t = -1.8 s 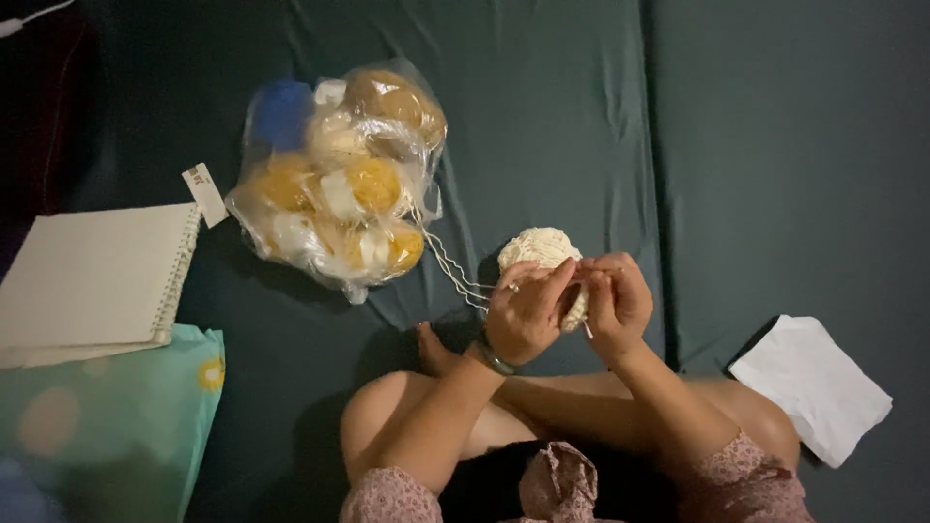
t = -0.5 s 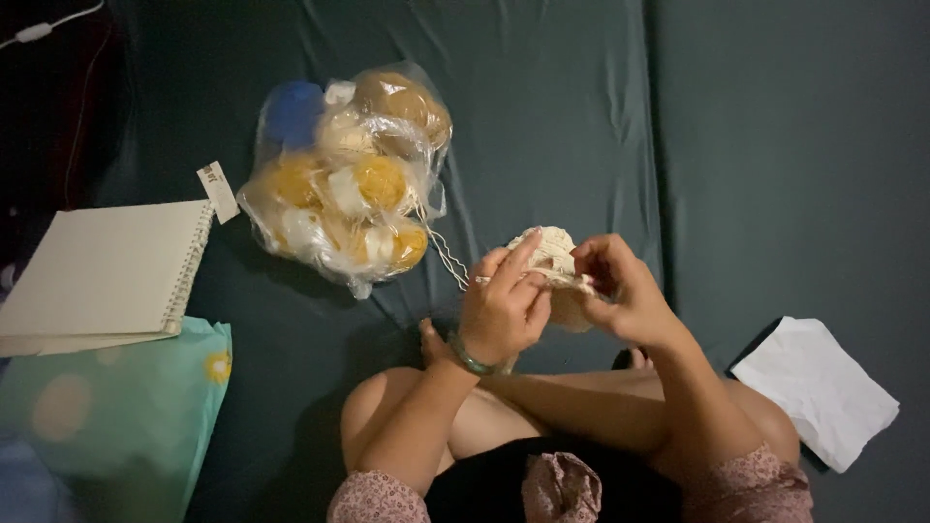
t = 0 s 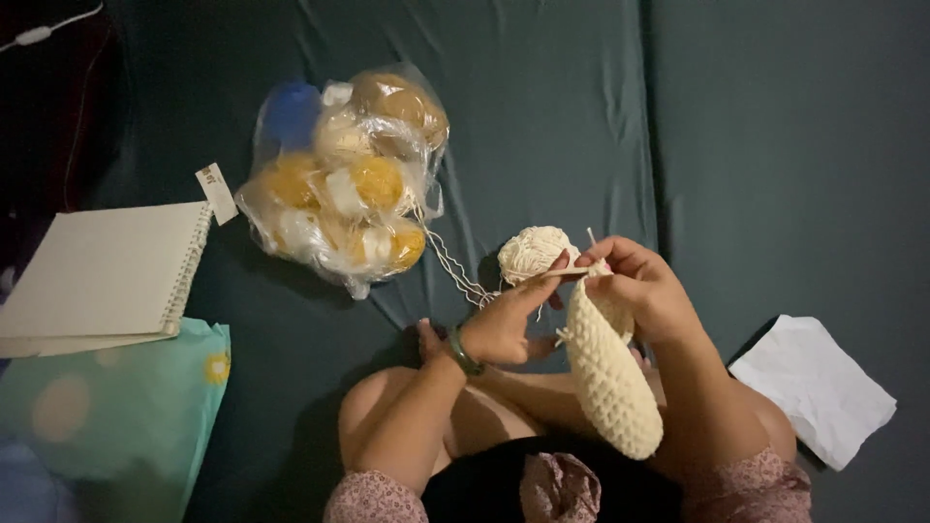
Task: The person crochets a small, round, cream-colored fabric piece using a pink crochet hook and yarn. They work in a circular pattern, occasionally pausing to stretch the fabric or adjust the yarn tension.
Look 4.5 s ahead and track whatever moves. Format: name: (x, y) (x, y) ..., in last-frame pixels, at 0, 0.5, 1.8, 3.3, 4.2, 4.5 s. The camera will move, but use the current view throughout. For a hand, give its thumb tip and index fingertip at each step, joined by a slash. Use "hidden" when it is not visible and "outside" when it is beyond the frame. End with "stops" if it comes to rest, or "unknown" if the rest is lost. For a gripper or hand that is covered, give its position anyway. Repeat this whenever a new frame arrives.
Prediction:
cream crocheted fabric piece: (610, 363) (515, 290) (534, 320) (508, 306) (541, 287) (522, 302)
pink crochet hook: (597, 254) (595, 257) (574, 283) (556, 275) (566, 253) (557, 251)
left hand: (555, 345)/(571, 264) (556, 296)/(542, 243) (540, 298)/(514, 216) (516, 276)/(520, 202) (540, 262)/(498, 200) (527, 267)/(476, 199)
right hand: (585, 291)/(580, 269) (568, 279)/(580, 236) (570, 289)/(559, 276) (578, 280)/(554, 273) (576, 272)/(557, 245) (559, 264)/(557, 243)

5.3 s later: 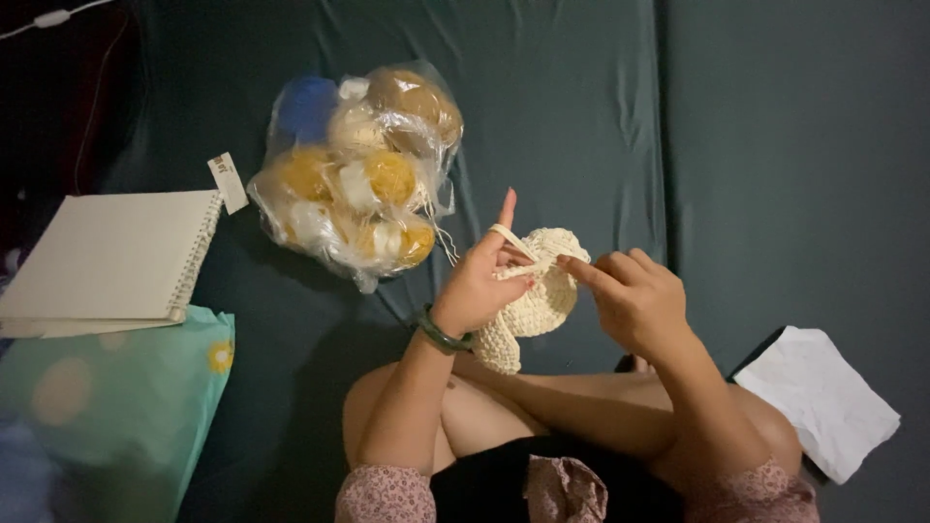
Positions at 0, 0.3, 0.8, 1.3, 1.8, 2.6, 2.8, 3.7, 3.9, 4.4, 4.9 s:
cream crocheted fabric piece: (530, 305) (531, 304) (537, 311) (535, 307) (533, 314) (529, 329) (526, 336) (528, 332) (522, 332) (528, 315) (538, 330)
pink crochet hook: (570, 269) (568, 272) (577, 283) (562, 269) (574, 270) (593, 275) (601, 280) (576, 301) (562, 294) (563, 287) (566, 271)
left hand: (528, 284)/(508, 193) (533, 277)/(552, 242) (545, 287)/(545, 271) (536, 287)/(550, 235) (548, 286)/(532, 204) (540, 317)/(560, 238) (546, 319)/(575, 248) (555, 322)/(553, 304) (534, 305)/(550, 291) (538, 290)/(541, 274) (549, 276)/(550, 265)
right hand: (596, 275)/(568, 269) (608, 280)/(568, 269) (592, 294)/(563, 275) (579, 290)/(549, 264) (571, 277)/(581, 256) (613, 255)/(588, 268) (616, 261)/(601, 281) (566, 301)/(549, 285) (581, 299)/(559, 290) (588, 294)/(556, 282) (576, 282)/(559, 271)

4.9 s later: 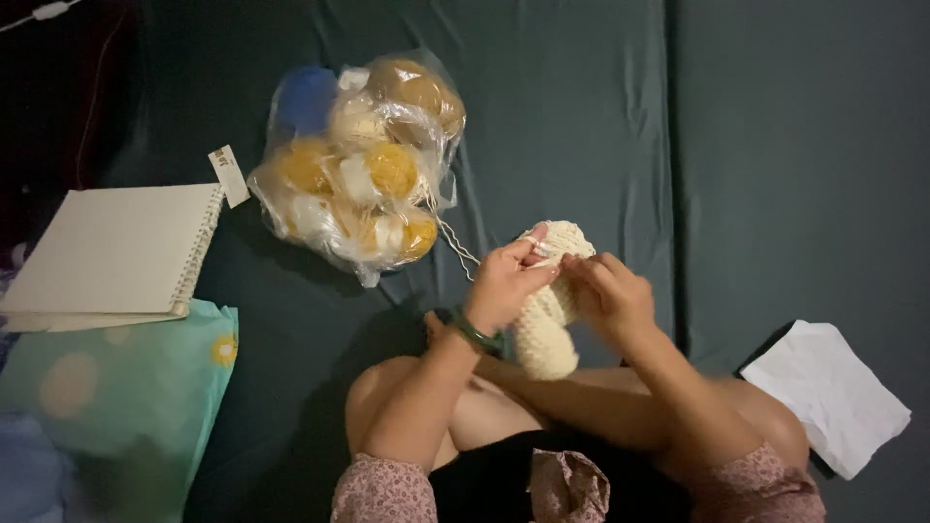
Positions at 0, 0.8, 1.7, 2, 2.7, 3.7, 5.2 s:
pink crochet hook: (573, 266) (557, 277) (584, 271) (597, 271) (575, 285) (588, 280) (586, 287)
left hand: (555, 271)/(556, 259) (549, 292)/(558, 274) (539, 290)/(550, 252) (538, 300)/(552, 280) (556, 301)/(559, 285) (557, 299)/(556, 285) (563, 289)/(556, 283)
right hand: (582, 276)/(565, 265) (591, 287)/(556, 268) (587, 274)/(583, 267) (603, 261)/(603, 274) (581, 292)/(564, 274) (589, 283)/(577, 265) (594, 294)/(573, 268)

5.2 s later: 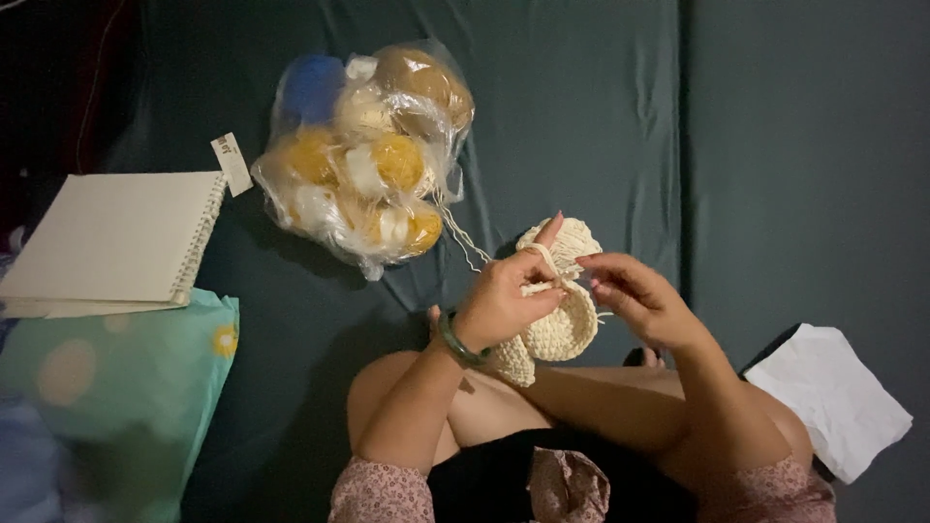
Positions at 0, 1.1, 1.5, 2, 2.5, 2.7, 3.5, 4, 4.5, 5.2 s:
cream crocheted fabric piece: (551, 325) (542, 303) (542, 304) (543, 307) (544, 307) (542, 307) (544, 309) stops
pink crochet hook: (593, 283) (598, 264) (578, 274) stops
left hand: (572, 285)/(565, 279) (548, 271)/(537, 253) (555, 270)/(537, 262) (543, 274)/(537, 271) (545, 278)/(539, 273) (544, 279)/(539, 274) (544, 279)/(534, 278) (545, 279)/(534, 275) (545, 281)/(535, 278) (552, 280)/(559, 233)
right hand: (600, 291)/(580, 265) (601, 275)/(593, 260) (591, 292)/(566, 264) (591, 294)/(564, 266) (590, 295)/(564, 268) (589, 295)/(565, 275) (589, 295)/(565, 269) (591, 296)/(567, 271) (591, 294)/(567, 270) (587, 287)/(567, 249)

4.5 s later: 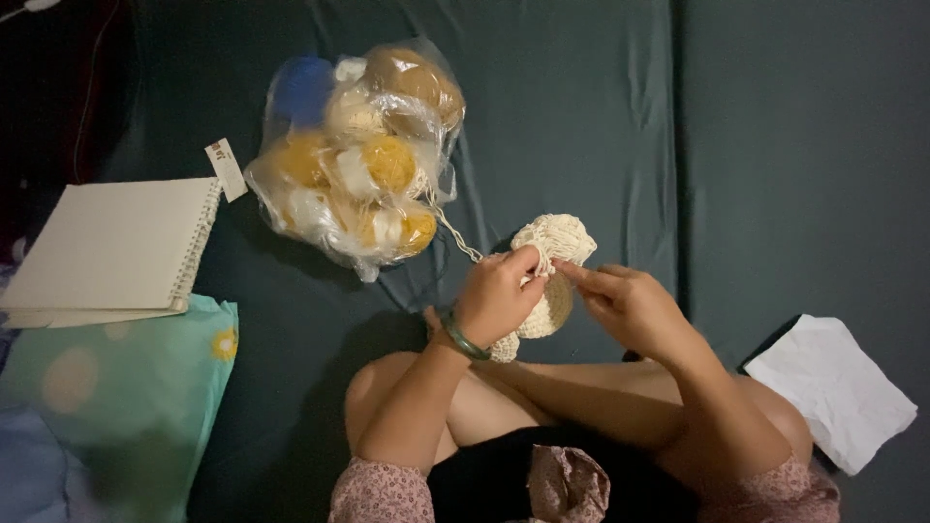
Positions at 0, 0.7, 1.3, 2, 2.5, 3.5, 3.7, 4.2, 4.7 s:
cream crocheted fabric piece: (541, 308) (544, 311) (538, 318) (555, 317) (565, 331) (543, 312) (536, 320) (534, 319) (555, 289)
left hand: (540, 280)/(530, 277) (546, 279)/(552, 231) (547, 289)/(523, 190) (514, 234)/(503, 194) (463, 214)/(450, 223) (558, 285)/(549, 247) (544, 302)/(549, 266) (541, 293)/(551, 271) (548, 273)/(554, 253)
right hand: (587, 292)/(563, 269) (583, 285)/(562, 247) (580, 287)/(562, 259) (584, 293)/(577, 256) (592, 300)/(572, 268) (585, 285)/(559, 256) (582, 299)/(556, 276) (601, 297)/(571, 290) (576, 286)/(560, 277)

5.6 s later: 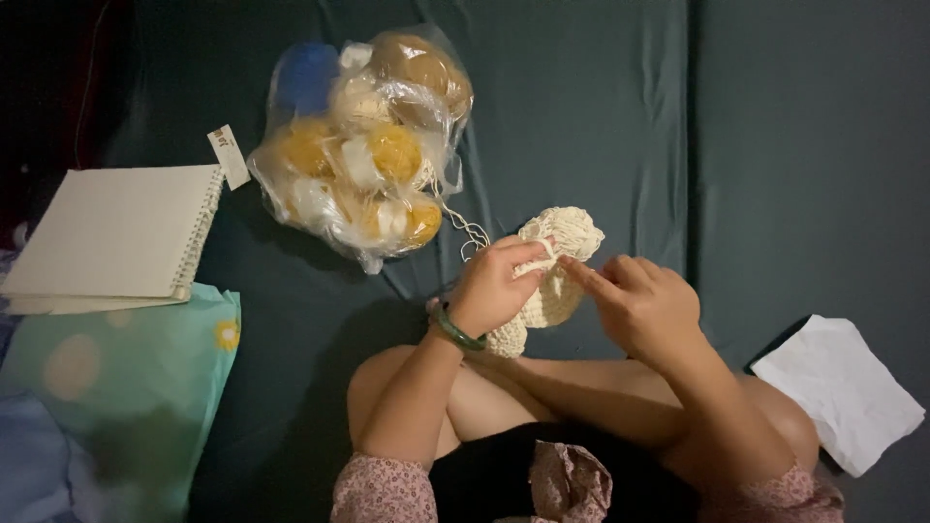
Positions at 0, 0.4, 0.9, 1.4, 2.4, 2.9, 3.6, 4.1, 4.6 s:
cream crocheted fabric piece: (543, 299) (543, 315) (556, 302) (539, 306) (523, 325) (541, 322) (541, 303) (548, 298) (530, 299)
pink crochet hook: (574, 273) (590, 286) (577, 267) (582, 265) (595, 283) (587, 290) (573, 276) (574, 260) (569, 269)
left hand: (544, 275)/(553, 249) (549, 290)/(560, 263) (555, 278)/(565, 253) (549, 281)/(544, 262) (549, 298)/(573, 233) (560, 301)/(574, 248) (544, 284)/(551, 265) (554, 267)/(551, 259) (534, 274)/(544, 250)
right hand: (603, 278)/(570, 266) (601, 290)/(566, 272) (592, 280)/(565, 263) (588, 278)/(586, 262) (619, 264)/(601, 282) (587, 291)/(565, 274) (605, 280)/(567, 271) (581, 270)/(573, 267) (593, 274)/(563, 265)

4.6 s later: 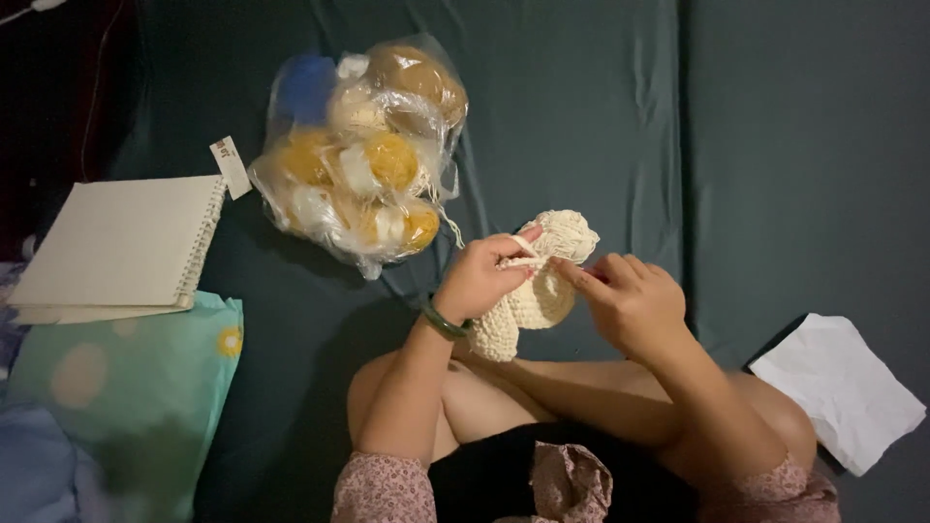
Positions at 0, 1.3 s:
left hand: (533, 276)/(542, 252) (552, 290)/(539, 273)
right hand: (591, 275)/(561, 267) (582, 275)/(581, 270)

